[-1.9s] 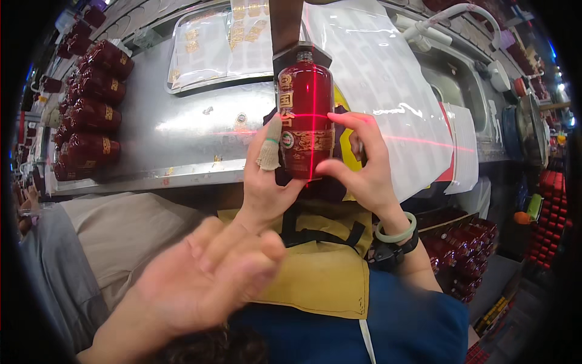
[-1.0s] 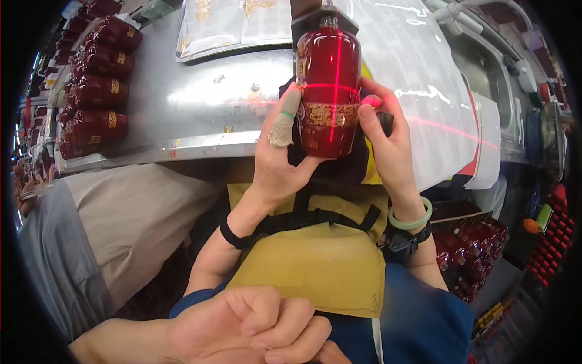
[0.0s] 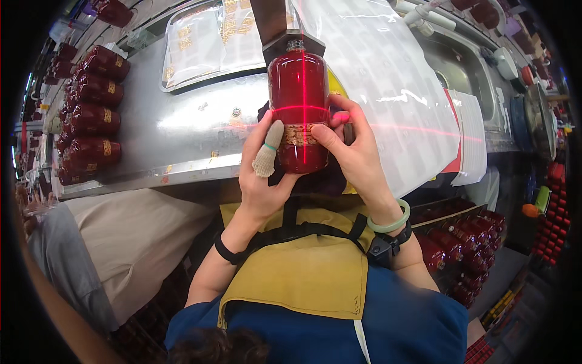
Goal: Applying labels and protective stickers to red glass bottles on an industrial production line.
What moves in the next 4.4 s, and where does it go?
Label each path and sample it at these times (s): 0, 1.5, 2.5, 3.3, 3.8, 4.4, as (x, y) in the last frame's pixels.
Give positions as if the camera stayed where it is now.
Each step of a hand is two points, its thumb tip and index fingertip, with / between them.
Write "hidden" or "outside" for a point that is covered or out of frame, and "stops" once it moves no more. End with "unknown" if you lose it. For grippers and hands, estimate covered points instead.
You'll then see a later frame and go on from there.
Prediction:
dark green squeegee card: (349, 133) (350, 135) (360, 140) (370, 147) (361, 137) (357, 135)
gold patterned band label: (301, 135) (296, 136) (309, 135) (313, 139) (305, 137) (302, 136)
left hand: (301, 163)/(277, 120) (274, 130)/(268, 98) (281, 130)/(270, 95) (292, 133)/(272, 91) (293, 135)/(266, 93) (290, 131)/(263, 86)
right hand: (311, 129)/(328, 100) (310, 131)/(329, 116) (328, 128)/(338, 129) (339, 135)/(340, 124) (331, 130)/(335, 118) (354, 118)/(355, 104)

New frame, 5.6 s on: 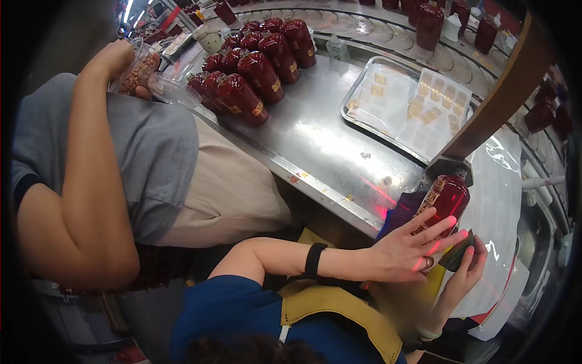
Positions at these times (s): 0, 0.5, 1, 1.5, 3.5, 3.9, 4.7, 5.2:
red glass bottle with gold lettering: (441, 207) (430, 214) (429, 211) (426, 213) (431, 214) (432, 214) stops
dark green squeegee card: (457, 252) (441, 256) (442, 251) (446, 252) (444, 256) (445, 256) (457, 248) (430, 258)
gold patterned band label: hidden (424, 234) (430, 238) (440, 244) stops
left hand: (416, 278)/(434, 258) (414, 253)/(424, 206) (403, 250)/(424, 199) outside/(475, 312) (412, 224)/(416, 190) (414, 230)/(417, 193) (423, 250)/(424, 193) (386, 281)/(412, 236)
right hand: (473, 248)/(474, 238) (451, 249)/(454, 238) (452, 242)/(455, 236) (456, 248)/(457, 241) (422, 247)/(442, 226) (423, 248)/(443, 226) (456, 250)/(472, 230) (413, 284)/(415, 273)

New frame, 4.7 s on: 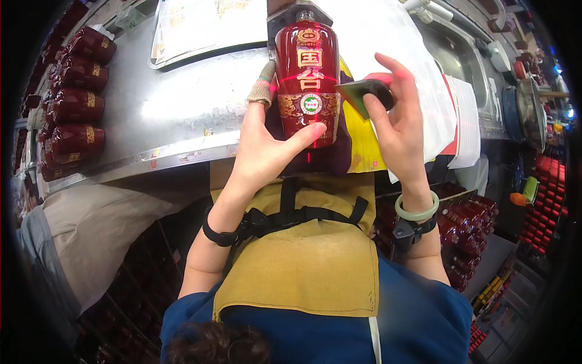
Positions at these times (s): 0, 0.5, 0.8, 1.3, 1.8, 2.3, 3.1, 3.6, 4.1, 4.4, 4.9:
dark green squeegee card: (364, 96) (337, 128) (340, 127) (331, 146) (320, 144) (346, 100) (308, 100) (386, 70) (355, 124) (349, 121) (324, 127)
left hand: (321, 125)/(278, 67) (308, 188)/(299, 120) (309, 169)/(276, 105) (307, 140)/(286, 84) (310, 142)/(286, 90) (306, 142)/(299, 95) (313, 139)/(264, 81) (333, 153)/(275, 69) (310, 111)/(285, 78) (297, 107)/(274, 67) (300, 163)/(247, 77)
right hand: (363, 99)/(367, 66) (342, 169)/(332, 156) (348, 155)/(337, 146) (348, 154)/(341, 145) (338, 154)/(325, 146) (348, 130)/(341, 119) (330, 106)/(321, 88) (386, 68)/(398, 46) (357, 115)/(365, 98) (353, 114)/(358, 97) (317, 123)/(304, 117)

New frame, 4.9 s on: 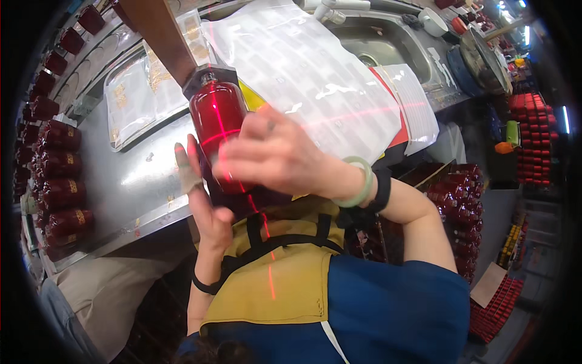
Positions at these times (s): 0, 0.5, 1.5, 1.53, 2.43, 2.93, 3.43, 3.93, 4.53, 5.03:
red glass bottle with gold lettering: (221, 130) (222, 128) (229, 133) (231, 133) (228, 133) (229, 134) (226, 132) (231, 134) stops
dark green squeegee card: (249, 171) (223, 188) (245, 158) (248, 187) (249, 181) (240, 182) (227, 158) (214, 134) (230, 155) (241, 152)
left hand: (232, 210)/(181, 146) (250, 186)/(196, 147) (243, 186)/(205, 142) (244, 185)/(207, 142) (243, 182)/(208, 142) (248, 183)/(207, 143) (249, 182)/(193, 144) (246, 187)/(200, 148) (247, 182)/(201, 144) (249, 184)/(206, 145)
right hand: (239, 170)/(224, 171) (240, 176)/(233, 170) (262, 158)/(249, 162) (268, 187)/(257, 195) (273, 195)/(257, 190) (265, 197)/(249, 188) (244, 206)/(227, 202) (232, 131)/(218, 126) (252, 159)/(238, 157) (257, 152)/(242, 146)

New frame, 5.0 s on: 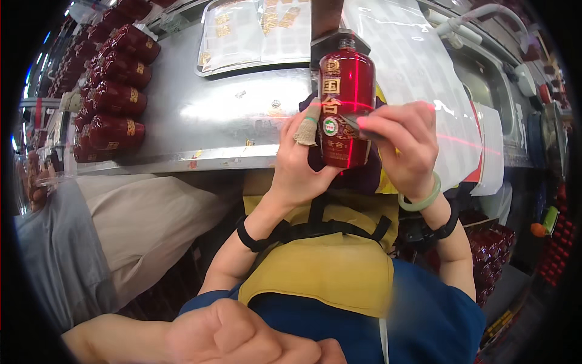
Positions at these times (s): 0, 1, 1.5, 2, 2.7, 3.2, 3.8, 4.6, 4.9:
red glass bottle with gold lettering: (346, 106) (341, 102) (340, 107) (330, 104) (333, 89) (324, 87) (337, 101) (340, 102) (344, 100)
dark green squeegee card: (360, 126) (349, 130) (343, 176) (439, 116) (541, 171) (551, 161) (384, 108) (342, 135) (348, 128)
left hand: (340, 158)/(317, 103) (341, 156)/(313, 100) (333, 159)/(311, 108) (321, 159)/(319, 111) (322, 141)/(332, 97) (315, 134)/(327, 90) (334, 149)/(319, 97) (338, 152)/(310, 98) (338, 152)/(310, 90)
right hand: (371, 132)/(368, 120) (370, 139)/(361, 129) (355, 196)/(339, 191) (440, 115)/(461, 97) (548, 173)/(539, 185) (557, 169)/(554, 167) (387, 100)/(391, 83) (363, 154)/(351, 147) (372, 146)/(361, 142)

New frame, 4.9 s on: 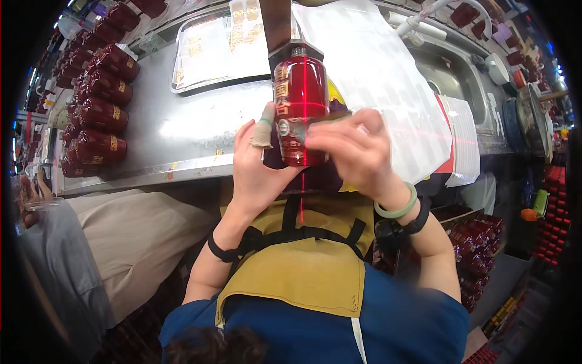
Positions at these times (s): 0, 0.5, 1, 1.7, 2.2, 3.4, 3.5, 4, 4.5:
dark green squeegee card: (302, 132) (305, 122) (310, 129) (358, 83) (379, 123) (325, 182) (328, 180) (373, 126) (344, 99)
small square gold label: hidden hidden hidden hidden hidden (231, 80) (245, 80) (287, 103) (305, 107)
left hand: (301, 158)/(268, 102) (307, 159)/(279, 113) (300, 159)/(280, 117) (300, 170)/(279, 118) (219, 66)/(197, 53) (227, 78)/(231, 53) (242, 87)/(240, 49) (261, 87)/(253, 69) (290, 94)/(278, 73)
right hand: (328, 148)/(314, 144) (322, 122)/(312, 108) (330, 140)/(319, 131) (364, 92)/(364, 80) (389, 122)/(382, 104) (317, 168)/(304, 155) (312, 171)/(304, 157) (337, 121)/(343, 98) (306, 99)/(320, 73)

